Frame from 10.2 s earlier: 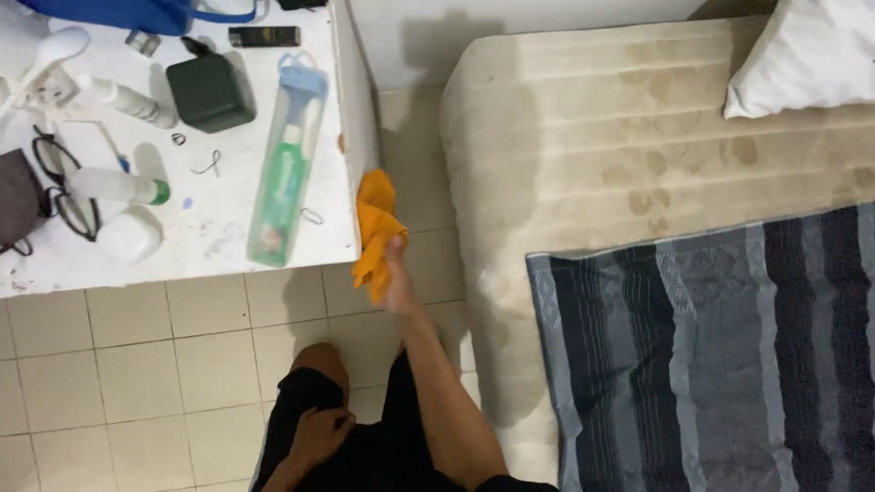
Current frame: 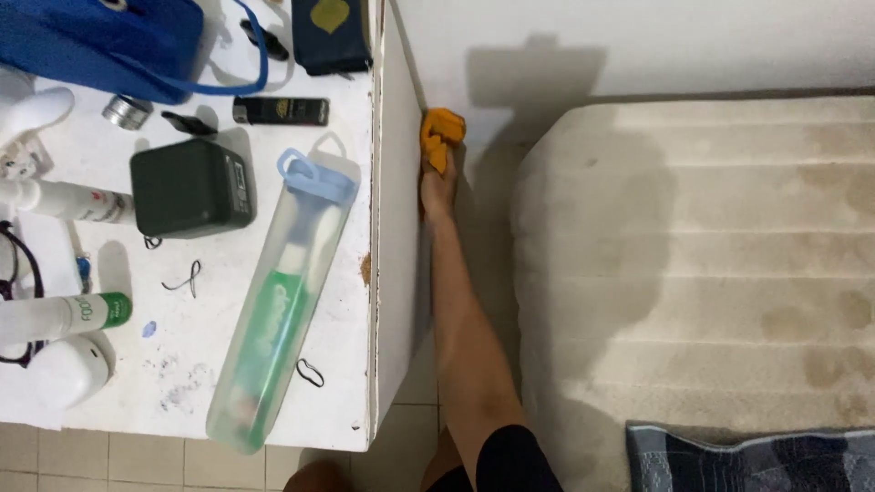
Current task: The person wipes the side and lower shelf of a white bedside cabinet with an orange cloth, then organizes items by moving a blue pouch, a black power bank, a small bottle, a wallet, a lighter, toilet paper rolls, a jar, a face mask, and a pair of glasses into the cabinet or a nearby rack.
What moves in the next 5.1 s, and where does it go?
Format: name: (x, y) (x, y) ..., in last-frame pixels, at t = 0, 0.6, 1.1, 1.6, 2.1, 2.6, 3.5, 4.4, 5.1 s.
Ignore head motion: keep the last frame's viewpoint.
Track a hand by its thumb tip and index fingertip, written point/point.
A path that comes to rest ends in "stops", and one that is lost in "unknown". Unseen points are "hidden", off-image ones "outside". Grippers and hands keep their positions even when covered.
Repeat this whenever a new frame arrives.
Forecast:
orange cloth: (440, 137) (440, 267) (428, 311) (444, 344) (467, 359) (451, 347) (430, 334) (262, 322) (195, 334)
right hand: (423, 152)/(440, 137) (425, 280)/(442, 263) (418, 352)/(425, 319) (400, 368)/(406, 367) (416, 347)/(422, 340) (424, 347)/(419, 343) (411, 327)/(413, 331) (247, 320)/(250, 310) (191, 318)/(205, 310)

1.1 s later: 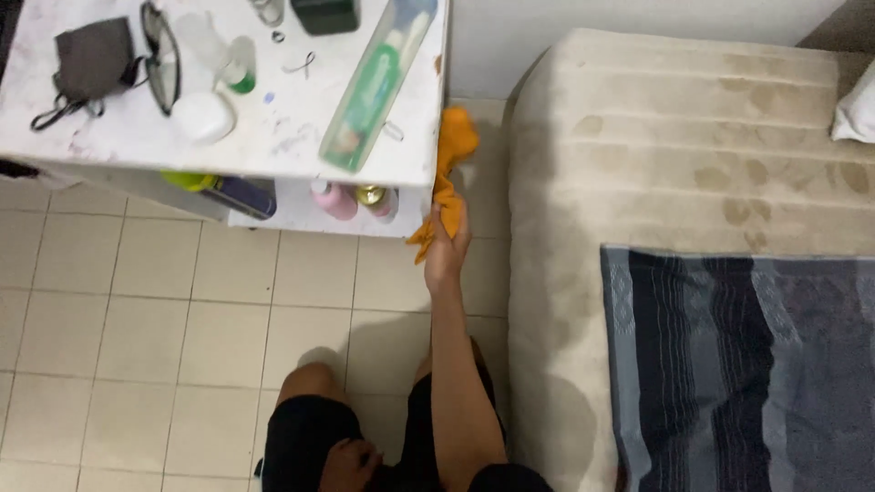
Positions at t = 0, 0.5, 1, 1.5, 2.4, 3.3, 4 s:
orange cloth: (447, 175) (464, 184) (476, 212) (455, 233) (429, 248) (270, 238) (210, 234)
left hand: (379, 450)/(377, 461) (386, 447)/(376, 467) (384, 450)/(372, 472) (351, 469)/(341, 485) (260, 444)/(221, 428) outside/(247, 476) (276, 432)/(225, 435)
right hand: (438, 204)/(442, 188) (421, 219)/(435, 194) (432, 212)/(443, 192) (431, 237)/(428, 230) (412, 244)/(415, 244) (255, 235)/(259, 227) (210, 216)/(222, 212)

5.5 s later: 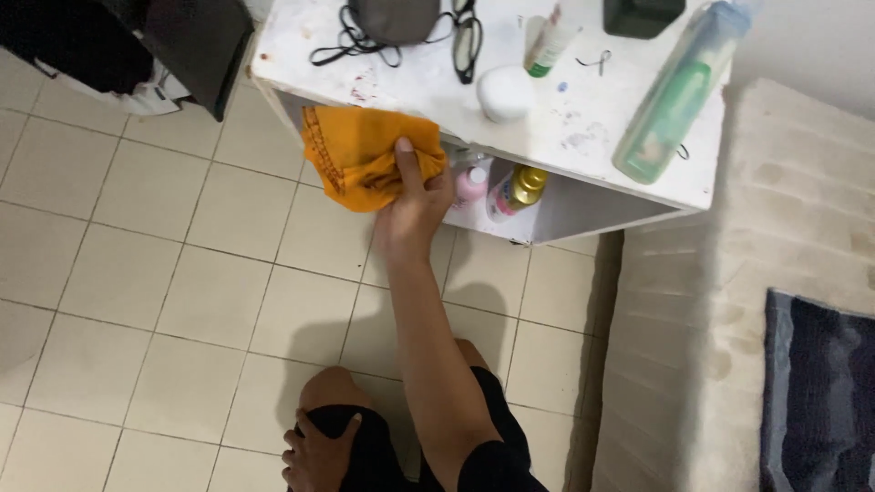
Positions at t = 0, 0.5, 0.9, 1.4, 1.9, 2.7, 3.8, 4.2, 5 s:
orange cloth: (366, 154) (506, 195) (618, 232) (633, 235) (577, 253) (546, 252) (534, 287) stops
left hand: (361, 414)/(296, 414) (355, 416)/(289, 414) (355, 417)/(287, 414) (354, 418)/(291, 416) (374, 402)/(314, 379) (373, 384)/(314, 361) (372, 382)/(315, 361) (366, 378)/(316, 357) (360, 370)/(337, 347)
right hand: (406, 142)/(415, 133) (545, 190)/(550, 191) (671, 232)/(666, 239) (674, 231)/(663, 234) (587, 245)/(587, 249) (550, 251)/(548, 255) (514, 288)/(538, 276) (523, 301)/(526, 295) (663, 156)/(703, 144)

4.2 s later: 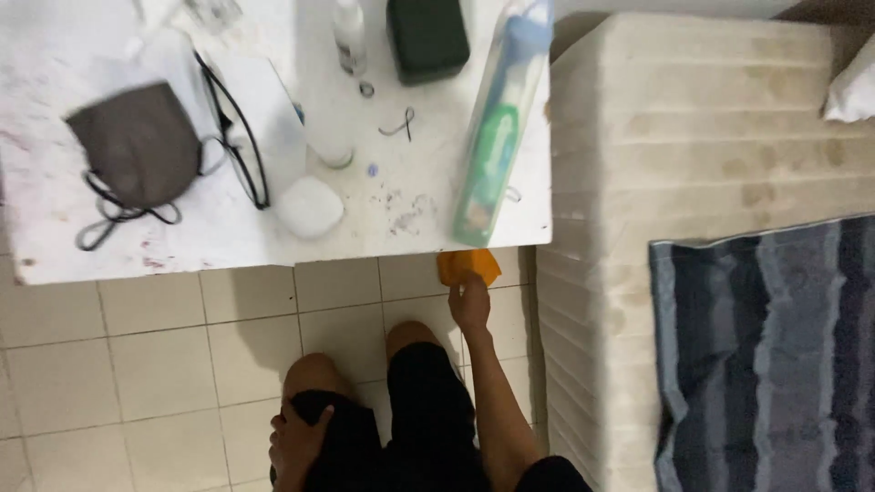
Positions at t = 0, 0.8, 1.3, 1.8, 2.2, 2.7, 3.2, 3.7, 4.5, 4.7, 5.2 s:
translucent green and blue toothbrush case: (500, 130) (500, 130) (500, 116) (507, 203) (497, 387) (442, 261) (428, 214) (427, 219) (435, 202) (429, 212) (429, 212)
left hand: (332, 405)/(282, 398) (320, 408)/(296, 388) (322, 422)/(298, 396) (332, 435)/(304, 410) (335, 432)/(304, 411) (333, 432)/(303, 414) (332, 428)/(300, 414) (333, 427)/(301, 414) (334, 424)/(303, 411) (335, 421)/(306, 408) (342, 420)/(314, 408)
right hand: (456, 283)/(459, 275) (493, 228)/(531, 200) (457, 166)/(514, 155) (485, 182)/(509, 205) (472, 420)/(496, 394) (434, 286)/(440, 293) (420, 225)/(440, 215) (415, 238)/(441, 224) (434, 218)/(436, 201) (429, 236)/(432, 223) (406, 272)/(415, 250)

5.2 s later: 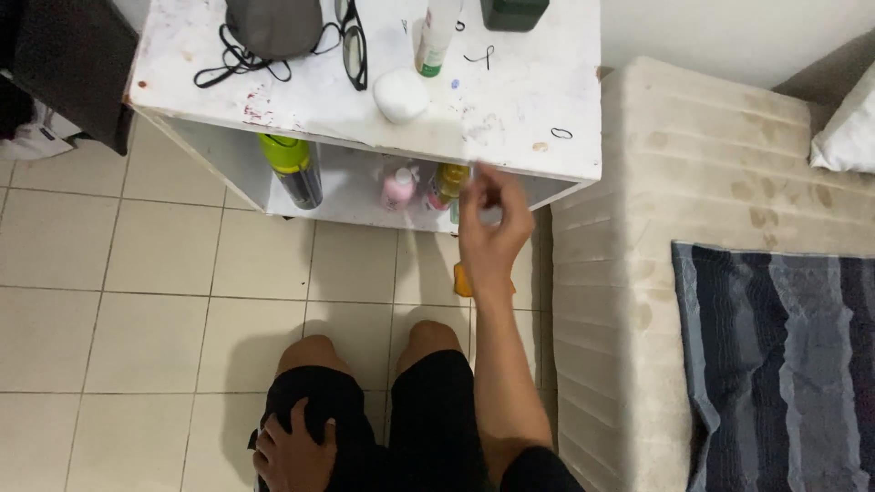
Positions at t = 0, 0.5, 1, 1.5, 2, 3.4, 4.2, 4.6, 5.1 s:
small white bottle with green end: (437, 38) (439, 26) (491, 79) (460, 248) (452, 224) (444, 205) hidden hidden hidden
left hand: (330, 423)/(302, 404) (329, 424)/(300, 404) (329, 423)/(300, 402) (326, 426)/(296, 406) (323, 426)/(292, 406) (332, 423)/(301, 402) (332, 391)/(305, 373) (336, 389)/(306, 370) (345, 388)/(313, 367)
right hand: (465, 182)/(475, 165) (420, 51)/(454, 23) (464, 87)/(485, 97) (447, 249)/(455, 261) (439, 225)/(453, 222) (411, 238)/(411, 231) outside outside outside

